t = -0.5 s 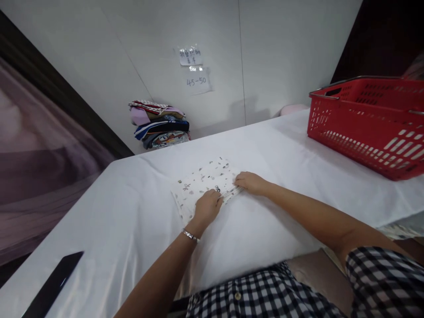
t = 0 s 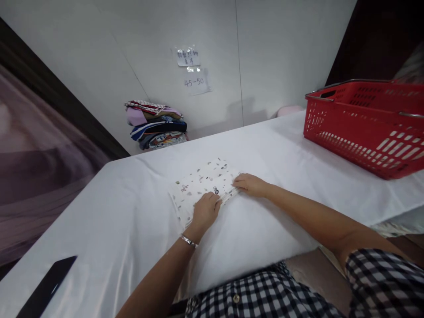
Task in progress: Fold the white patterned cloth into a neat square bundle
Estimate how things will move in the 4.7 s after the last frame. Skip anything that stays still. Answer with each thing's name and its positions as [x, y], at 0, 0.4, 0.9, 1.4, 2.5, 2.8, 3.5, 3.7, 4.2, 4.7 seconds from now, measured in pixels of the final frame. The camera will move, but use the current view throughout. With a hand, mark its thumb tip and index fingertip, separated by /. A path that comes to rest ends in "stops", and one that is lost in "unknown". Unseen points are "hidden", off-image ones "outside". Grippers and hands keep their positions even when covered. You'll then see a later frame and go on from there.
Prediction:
white patterned cloth: [203, 186] [203, 186] [203, 186] [203, 186] [204, 191] [205, 193] [212, 193] [216, 198] [218, 207] [221, 204]
left hand: [220, 201]/[220, 202] [219, 200]/[219, 201] [221, 199]/[220, 201] [218, 196]/[218, 201] [201, 221]/[204, 219] [190, 226]/[194, 226] [188, 213]/[179, 210] [186, 215]/[177, 210] [181, 221]/[175, 215] [179, 214]/[180, 202]
right hand: [239, 188]/[232, 188] [239, 186]/[232, 186] [238, 186]/[234, 188] [239, 187]/[235, 190] [241, 190]/[233, 191] [241, 188]/[237, 187] [237, 183]/[239, 170] [242, 191]/[243, 175] [237, 188]/[234, 176] [224, 180]/[225, 173]

